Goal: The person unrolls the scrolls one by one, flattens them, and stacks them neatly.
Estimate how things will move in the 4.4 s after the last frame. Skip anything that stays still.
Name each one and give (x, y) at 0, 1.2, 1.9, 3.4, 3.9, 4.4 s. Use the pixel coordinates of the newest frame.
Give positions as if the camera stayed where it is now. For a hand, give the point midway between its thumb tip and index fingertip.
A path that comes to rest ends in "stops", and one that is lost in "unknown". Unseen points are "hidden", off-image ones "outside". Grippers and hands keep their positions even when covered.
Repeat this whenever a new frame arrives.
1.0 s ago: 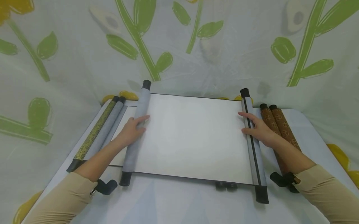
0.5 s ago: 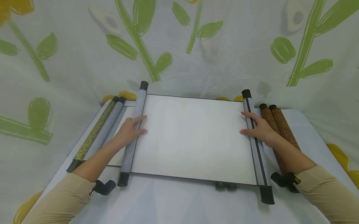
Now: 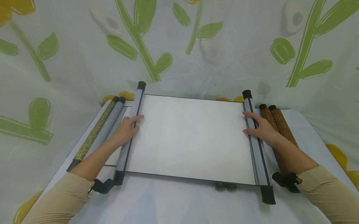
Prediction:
gray scroll: (192, 138) (189, 138) (182, 133) (174, 136) stops
left hand: (138, 122) (132, 123) (120, 114) (120, 123) (122, 124) (124, 121)
right hand: (243, 121) (246, 121) (240, 120) (228, 122) (229, 125) (232, 123)

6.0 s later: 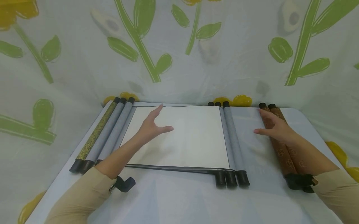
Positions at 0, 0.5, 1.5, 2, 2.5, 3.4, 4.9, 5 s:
brown patterned scroll: (283, 146) (283, 146) (283, 146) (283, 146) (283, 146) (281, 143) (275, 145) (275, 145)
right hand: (257, 120) (277, 116) (290, 128) (287, 135) (284, 138) (281, 138) (275, 141) (275, 141)

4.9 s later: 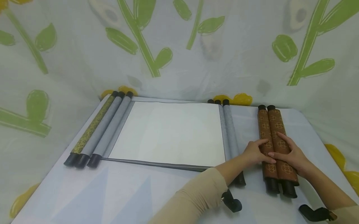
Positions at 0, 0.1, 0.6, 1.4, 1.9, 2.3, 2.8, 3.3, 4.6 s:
brown patterned scroll: (275, 146) (275, 147) (271, 142) (256, 138) (242, 138) (228, 135) (215, 132) (209, 132) (205, 135)
left hand: (273, 151) (274, 152) (272, 149) (261, 141) (248, 141) (235, 138) (220, 134) (213, 135) (204, 134)
right hand: (275, 141) (275, 142) (272, 139) (255, 133) (240, 129) (227, 128) (212, 124) (206, 124) (208, 127)

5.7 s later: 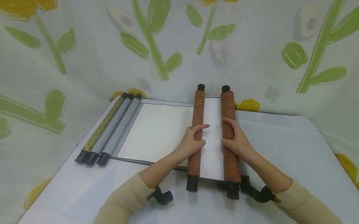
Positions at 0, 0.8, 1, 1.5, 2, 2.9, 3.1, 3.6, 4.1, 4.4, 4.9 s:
left hand: (206, 134) (199, 133) (198, 133) (197, 133) (193, 133) (191, 130) (191, 129) (185, 128) (182, 128) (179, 128) (179, 127)
right hand: (222, 129) (226, 131) (229, 130) (229, 132) (234, 131) (237, 128) (234, 128) (241, 129) stops

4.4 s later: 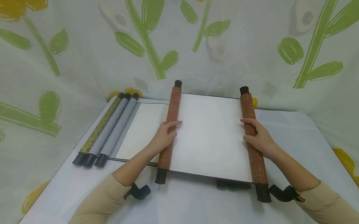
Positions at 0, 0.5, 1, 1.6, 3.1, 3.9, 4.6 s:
left hand: (177, 127) (176, 126) (172, 126) (169, 127) (160, 126) (158, 125) (156, 126)
right hand: (243, 128) (241, 127) (245, 127) (244, 127) (251, 127) stops

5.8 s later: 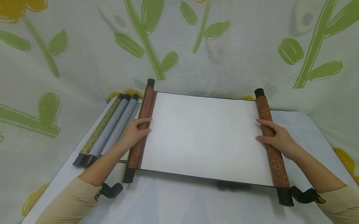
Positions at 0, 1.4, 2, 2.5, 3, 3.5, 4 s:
brown patterned scroll: (205, 136) (203, 132) (201, 132) (195, 130) (188, 133) (186, 136) (187, 138)
left hand: (149, 125) (140, 121) (139, 119) (133, 117) (130, 119) (128, 122) (130, 125)
right hand: (256, 128) (263, 126) (260, 124) (255, 124) (245, 125) (240, 128) unknown

